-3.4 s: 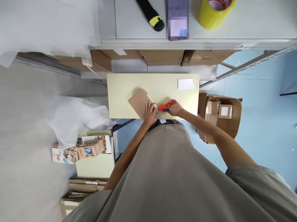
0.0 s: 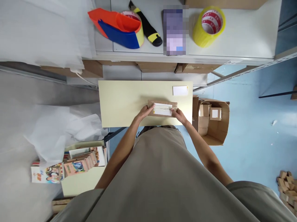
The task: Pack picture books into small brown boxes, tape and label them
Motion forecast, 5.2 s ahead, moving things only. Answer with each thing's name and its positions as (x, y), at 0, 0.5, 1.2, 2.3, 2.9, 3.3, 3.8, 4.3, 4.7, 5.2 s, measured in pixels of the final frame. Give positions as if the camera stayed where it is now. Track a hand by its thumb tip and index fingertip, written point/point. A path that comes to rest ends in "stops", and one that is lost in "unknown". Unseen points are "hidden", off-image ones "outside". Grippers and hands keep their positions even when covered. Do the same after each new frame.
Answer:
small brown cardboard box: (162, 109) (156, 102) (152, 103) stops
white adhesive label: (180, 91) (180, 91) (180, 91) (182, 88) (183, 87) (175, 86) (170, 87) (166, 80) (165, 77) (161, 108)
left hand: (156, 104)/(156, 107) (149, 112)/(144, 104) (162, 101)/(158, 93) (175, 91)/(174, 89) (175, 87)/(173, 87) (169, 83)/(167, 87) (164, 84)/(163, 87) (161, 78)/(162, 82) (155, 78)/(152, 88) (144, 102)/(148, 108)
right hand: (171, 107)/(172, 110) (166, 111)/(168, 104) (183, 99)/(183, 98) (186, 90)/(186, 93) (190, 88)/(186, 91) (177, 86)/(174, 91) (171, 84)/(173, 91) (171, 85)/(173, 90) (170, 81)/(171, 88) (172, 108)/(172, 109)

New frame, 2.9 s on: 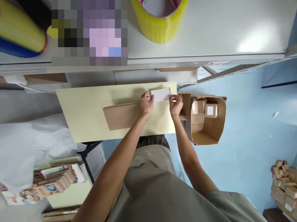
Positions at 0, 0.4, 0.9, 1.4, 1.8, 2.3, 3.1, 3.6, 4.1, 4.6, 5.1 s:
white adhesive label: (160, 95) (147, 96) (145, 96) (133, 90) (99, 111) (79, 175) outside outside outside outside (128, 162)
left hand: (153, 94)/(151, 92) (142, 90)/(141, 94) (137, 91)/(137, 95) (129, 85)/(130, 91) (83, 109)/(93, 117) (31, 180)/(75, 160) outside outside outside (10, 196)/outside (96, 145)/(97, 132)
right hand: (171, 94)/(169, 96) (153, 94)/(151, 99) (150, 88)/(152, 97) (150, 89)/(152, 96) (143, 87)/(146, 96) (105, 165)/(118, 155) outside/(58, 207) outside/(39, 214) (1, 214)/(5, 207) (15, 200)/(21, 202) (151, 169)/(152, 168)

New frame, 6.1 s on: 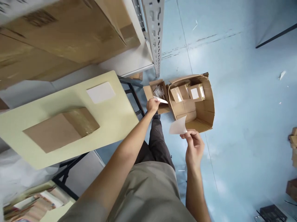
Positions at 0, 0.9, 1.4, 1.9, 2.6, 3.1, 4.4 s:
white adhesive label: (178, 126) (130, 141) outside outside (15, 157) (45, 141) (58, 135)
left hand: (159, 102)/(160, 102) (121, 141)/(129, 134) outside outside outside/(10, 168) (27, 148)/(40, 147) (43, 142)/(49, 142)
right hand: (187, 132)/(185, 137) (131, 155)/(132, 156) outside outside/(24, 168) (30, 152)/(44, 152) (53, 137)/(64, 139) (72, 132)/(77, 132)

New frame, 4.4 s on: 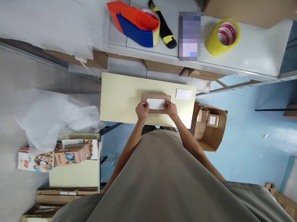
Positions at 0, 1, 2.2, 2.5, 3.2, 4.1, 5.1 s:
small brown cardboard box: (156, 103) (156, 103) (156, 103) (156, 103) (155, 103) (162, 107) (171, 117)
left hand: (147, 103)/(148, 105) (147, 107)/(147, 106) (146, 109)/(147, 107) (146, 110)/(146, 110) (147, 109)/(144, 111) (148, 115)/(146, 111) (184, 121)/(179, 118)
right hand: (164, 106)/(164, 107) (152, 104)/(154, 104) (150, 109)/(150, 107) (148, 108)/(151, 106) (156, 107)/(159, 108) (172, 115)/(173, 112) (207, 128)/(198, 129)

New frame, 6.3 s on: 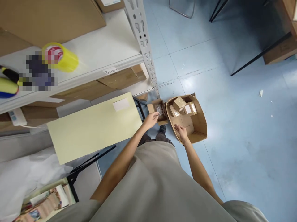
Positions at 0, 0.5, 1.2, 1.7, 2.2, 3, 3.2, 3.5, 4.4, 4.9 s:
picture book with white cover and orange title: outside outside outside outside outside outside outside outside outside (16, 159)
left hand: (159, 116)/(160, 114) (137, 135)/(138, 132) (48, 209)/(55, 195) outside outside outside outside outside outside outside
right hand: (176, 123)/(174, 126) (155, 121)/(156, 123) (53, 203)/(62, 191) outside outside outside outside outside outside (14, 168)/(34, 159)

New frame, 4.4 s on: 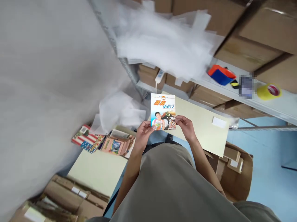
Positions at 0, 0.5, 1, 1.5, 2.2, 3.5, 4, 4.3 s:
picture book with white cover and orange title: (163, 112) (198, 114) (191, 112) (198, 115) (199, 118) (197, 118) (198, 122) (197, 118)
left hand: (155, 126)/(153, 124) (201, 116)/(196, 117) (197, 116)/(192, 115) (198, 121)/(194, 113) (200, 118)/(196, 117) (197, 121)/(190, 115) (193, 121)/(192, 119) (191, 118)/(187, 117)
right hand: (175, 119)/(174, 118) (212, 122)/(208, 122) (204, 116)/(200, 115) (207, 114)/(203, 120) (214, 117)/(204, 116) (213, 123)/(203, 120) (214, 125)/(207, 120) (211, 120)/(207, 117)

